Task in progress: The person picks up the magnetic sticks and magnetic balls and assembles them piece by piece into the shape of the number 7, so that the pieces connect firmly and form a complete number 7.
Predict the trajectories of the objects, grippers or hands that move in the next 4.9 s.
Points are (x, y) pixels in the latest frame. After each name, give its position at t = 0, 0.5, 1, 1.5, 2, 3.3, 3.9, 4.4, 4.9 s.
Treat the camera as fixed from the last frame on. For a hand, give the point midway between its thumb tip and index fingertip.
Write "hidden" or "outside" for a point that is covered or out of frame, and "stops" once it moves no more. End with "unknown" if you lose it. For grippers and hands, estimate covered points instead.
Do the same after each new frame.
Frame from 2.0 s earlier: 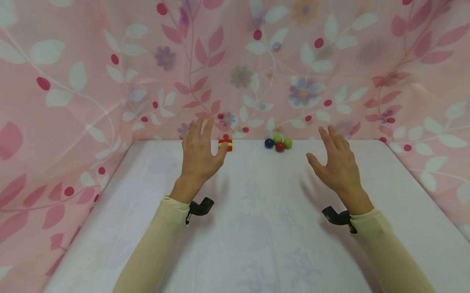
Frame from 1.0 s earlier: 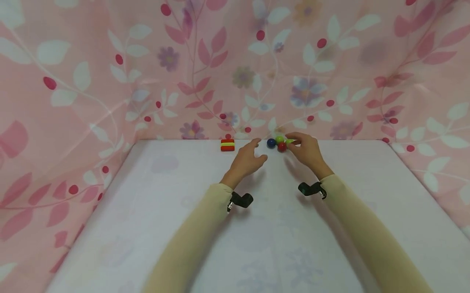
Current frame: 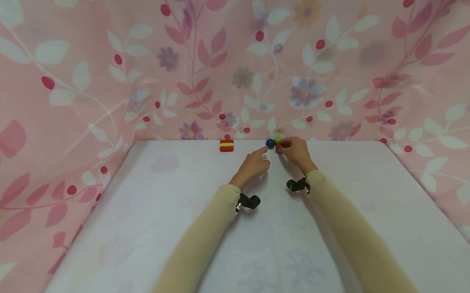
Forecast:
red magnetic ball: (279, 148) (279, 149) (275, 148) (268, 154) (262, 163) (234, 195) (232, 199) stops
left hand: (266, 154) (267, 155) (261, 157) (250, 167) (239, 177) (225, 192) (230, 200) stops
right hand: (279, 147) (279, 148) (274, 148) (267, 152) (262, 163) (233, 196) stops

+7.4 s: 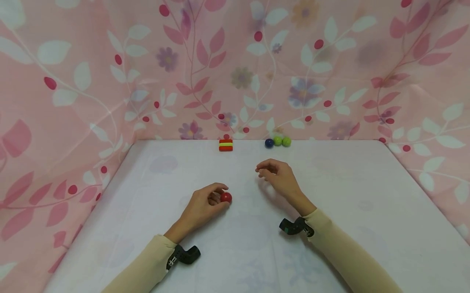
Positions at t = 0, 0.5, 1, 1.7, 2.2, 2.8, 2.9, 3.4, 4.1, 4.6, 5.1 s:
orange-red magnetic stick: (226, 149) (226, 149) (226, 149) (226, 149) (226, 149) (226, 149) (226, 149) (226, 149) (230, 153) (232, 154) (236, 150)
right hand: (258, 170) (263, 163) (266, 159) (266, 151) (248, 148) (236, 149) (235, 149) (230, 150) (230, 155) (233, 155) (236, 150)

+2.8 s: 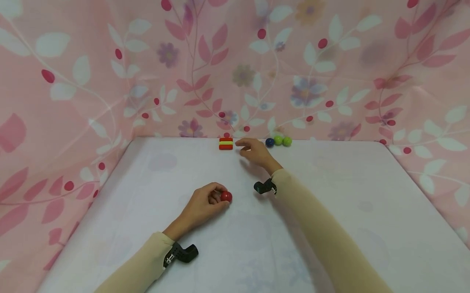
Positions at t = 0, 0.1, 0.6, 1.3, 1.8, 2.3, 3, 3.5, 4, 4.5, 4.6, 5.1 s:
orange-red magnetic stick: (226, 147) (226, 147) (226, 147) (231, 152) (232, 153) (236, 149) (245, 148) (247, 149) (247, 158) (248, 167) (248, 169) (248, 177)
right hand: (237, 148) (235, 148) (230, 149) (230, 154) (233, 153) (236, 149) (246, 147) (248, 150) (249, 158) (250, 168) (250, 170) (251, 177)

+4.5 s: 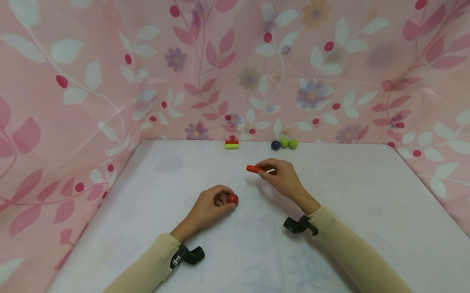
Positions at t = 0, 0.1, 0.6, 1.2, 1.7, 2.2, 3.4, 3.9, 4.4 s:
orange-red magnetic stick: (254, 169) (254, 171) (254, 179) (254, 185) (250, 192) (249, 195) (246, 199) stops
right hand: (256, 170) (256, 172) (256, 179) (255, 185) (252, 193) (250, 196) (247, 200) stops

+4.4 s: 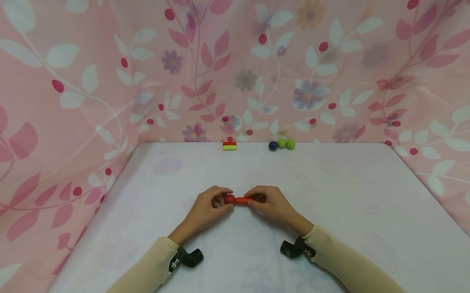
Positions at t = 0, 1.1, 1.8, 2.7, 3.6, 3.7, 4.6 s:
right hand: (244, 202) (246, 201) (254, 188) (269, 163) (276, 145) (276, 145) (272, 146)

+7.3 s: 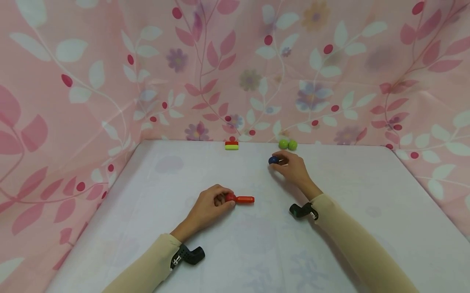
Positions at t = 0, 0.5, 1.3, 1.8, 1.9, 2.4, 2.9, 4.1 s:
dark blue magnetic ball: (273, 160) (272, 168) (273, 180) (270, 188) (269, 188) (266, 194) (264, 196) (261, 197)
right hand: (271, 161) (269, 168) (271, 182) (267, 190) (267, 191) (263, 196) (261, 198) (258, 200)

